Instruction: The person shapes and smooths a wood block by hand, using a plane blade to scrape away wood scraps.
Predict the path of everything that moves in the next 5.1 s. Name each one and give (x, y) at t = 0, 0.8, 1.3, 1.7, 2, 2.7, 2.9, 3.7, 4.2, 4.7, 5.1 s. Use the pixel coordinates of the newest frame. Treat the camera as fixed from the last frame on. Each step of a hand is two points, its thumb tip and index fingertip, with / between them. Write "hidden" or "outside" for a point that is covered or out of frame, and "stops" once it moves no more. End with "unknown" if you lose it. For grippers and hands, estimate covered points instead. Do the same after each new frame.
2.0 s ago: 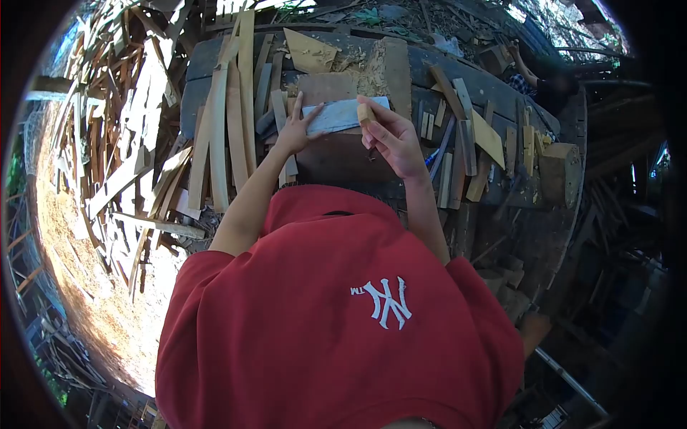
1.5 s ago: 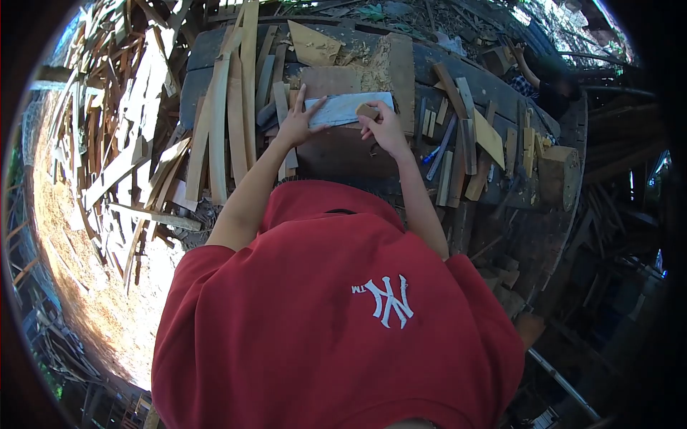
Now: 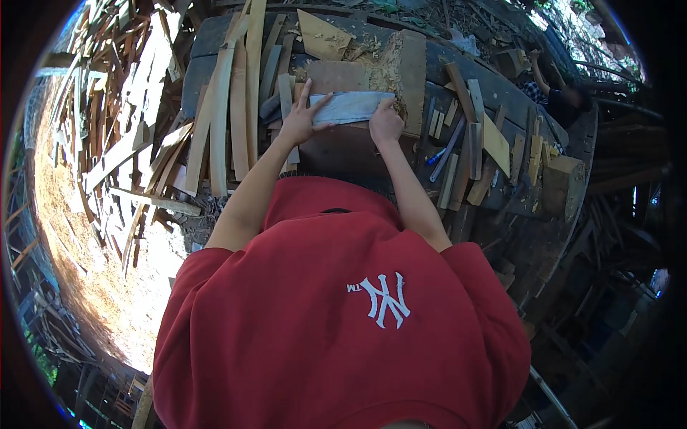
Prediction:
small tan wood block: (386, 103) (339, 110) (334, 111) (333, 113) (362, 111) (383, 118) (387, 112) (471, 136) (456, 141) (396, 125) (363, 111)
right hand: (381, 107)/(391, 105) (338, 110)/(350, 107) (328, 119)/(341, 112) (329, 119)/(342, 113) (353, 113)/(365, 112) (369, 118)/(384, 117) (385, 110)/(384, 113) (482, 149)/(456, 115) (480, 144)/(432, 119) (419, 125)/(378, 112) (355, 107)/(359, 106)

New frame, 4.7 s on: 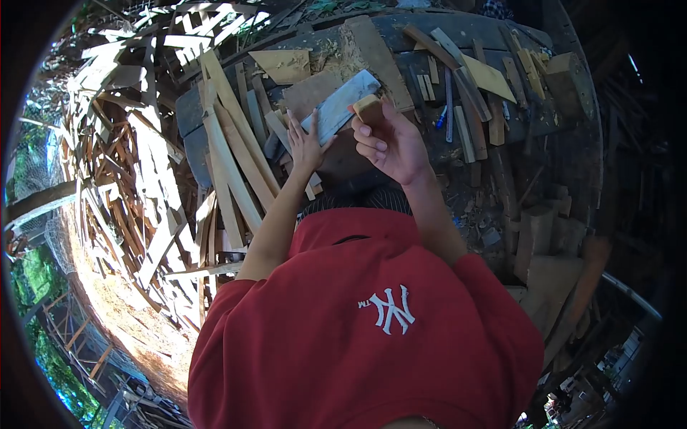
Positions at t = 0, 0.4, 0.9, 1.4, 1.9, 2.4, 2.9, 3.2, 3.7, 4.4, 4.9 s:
small tan wood block: (369, 109) (349, 110) (345, 101) (327, 125) (343, 117) (363, 105) (353, 113) (361, 103) (339, 121) (359, 95) (338, 113)
right hand: (389, 98)/(348, 107) (340, 110)/(343, 107) (336, 105)/(340, 105) (321, 130)/(323, 128) (339, 123)/(339, 117) (357, 110)/(357, 104) (346, 114)/(347, 107) (354, 107)/(354, 101) (333, 124)/(333, 117) (351, 97)/(351, 93) (333, 117)/(332, 111)

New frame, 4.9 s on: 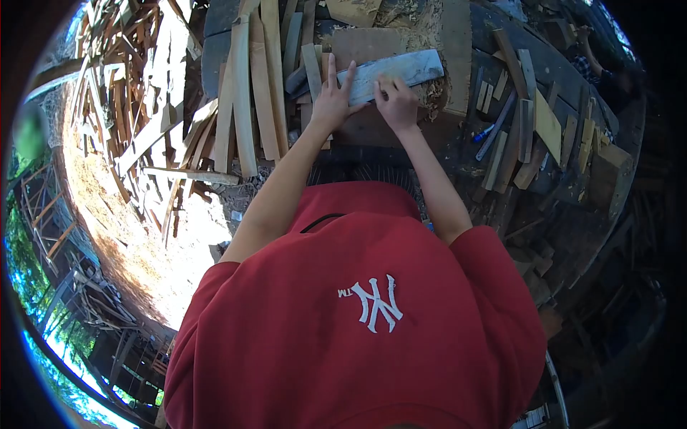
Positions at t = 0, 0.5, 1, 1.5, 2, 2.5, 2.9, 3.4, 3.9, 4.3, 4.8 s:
small tan wood block: (385, 84) (374, 88) (414, 69) (395, 69) (452, 92) (477, 147) (415, 102) (404, 64) (372, 71) (381, 65) (356, 77)
right hand: (378, 84)/(380, 78) (370, 85)/(371, 77) (405, 69)/(407, 64) (401, 67)/(390, 66) (485, 86)/(422, 68) (508, 155)/(471, 113) (420, 106)/(407, 86) (396, 64)/(406, 58) (366, 69)/(370, 65) (375, 61)/(377, 54) (359, 72)/(359, 61)

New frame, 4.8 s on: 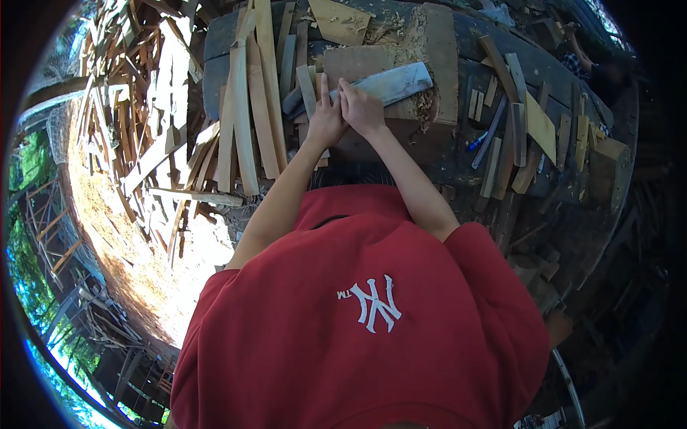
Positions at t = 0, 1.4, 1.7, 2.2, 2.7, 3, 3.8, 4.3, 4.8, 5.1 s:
small tan wood block: (347, 94) (395, 100) (363, 115) (389, 101) (397, 94) (368, 108) (362, 111) (380, 107) (393, 114) (385, 102)
left hand: (359, 115)/(344, 80) (363, 114)/(343, 79) (353, 106)/(342, 80) stops
right hand: (349, 90)/(349, 79) (392, 102)/(392, 89) (366, 114)/(363, 101) (387, 102)/(387, 89) (391, 96)/(391, 83) (365, 112)/(360, 99) (357, 111)/(354, 98) (391, 101)/(361, 87) (411, 112)/(371, 89) (412, 94)/(376, 75)

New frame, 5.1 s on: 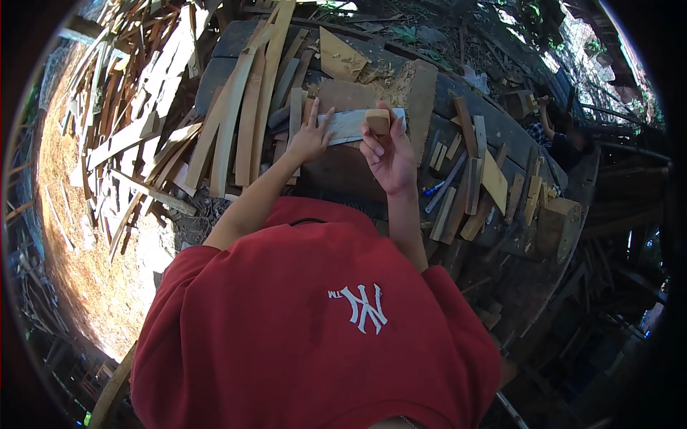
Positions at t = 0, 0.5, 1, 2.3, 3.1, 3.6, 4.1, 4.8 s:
small tan wood block: (378, 121) (364, 129) (371, 123) (341, 140) (333, 145) (339, 140) (369, 129) (340, 131)
left hand: (332, 132)/(332, 108) (332, 132)/(332, 108) (331, 131)/(332, 108) (336, 149)/(332, 106) (317, 147)/(332, 107) stops
right hand: (401, 118)/(376, 100) (356, 130)/(362, 118) (364, 120)/(370, 115) (341, 138)/(345, 130) (331, 146)/(333, 137) (332, 144)/(333, 134) (362, 128)/(365, 121) (331, 133)/(334, 126)

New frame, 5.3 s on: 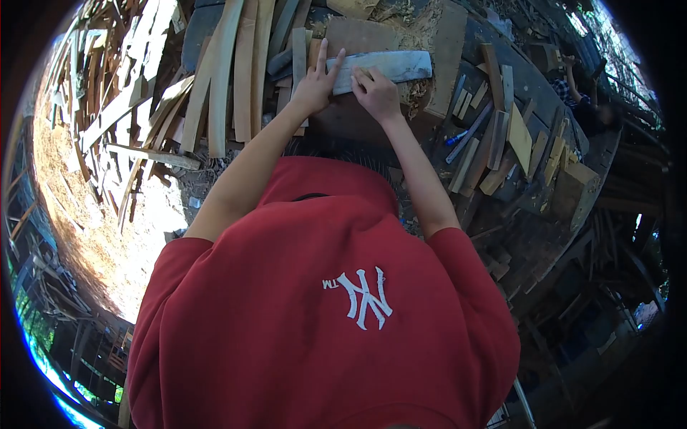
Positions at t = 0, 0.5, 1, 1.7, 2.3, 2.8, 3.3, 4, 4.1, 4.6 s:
small tan wood block: (363, 77) (402, 72) (393, 76) (402, 68) (416, 66) (494, 85) (510, 107) (397, 74) (376, 79) (410, 78)
right hand: (354, 79)/(355, 71) (392, 70)/(396, 64) (386, 74)/(390, 66) (393, 68)/(396, 62) (410, 60)/(415, 56) (516, 91)/(485, 55) (530, 110)/(503, 77) (384, 74)/(391, 73) (371, 81)/(376, 77) (401, 79)/(403, 74)

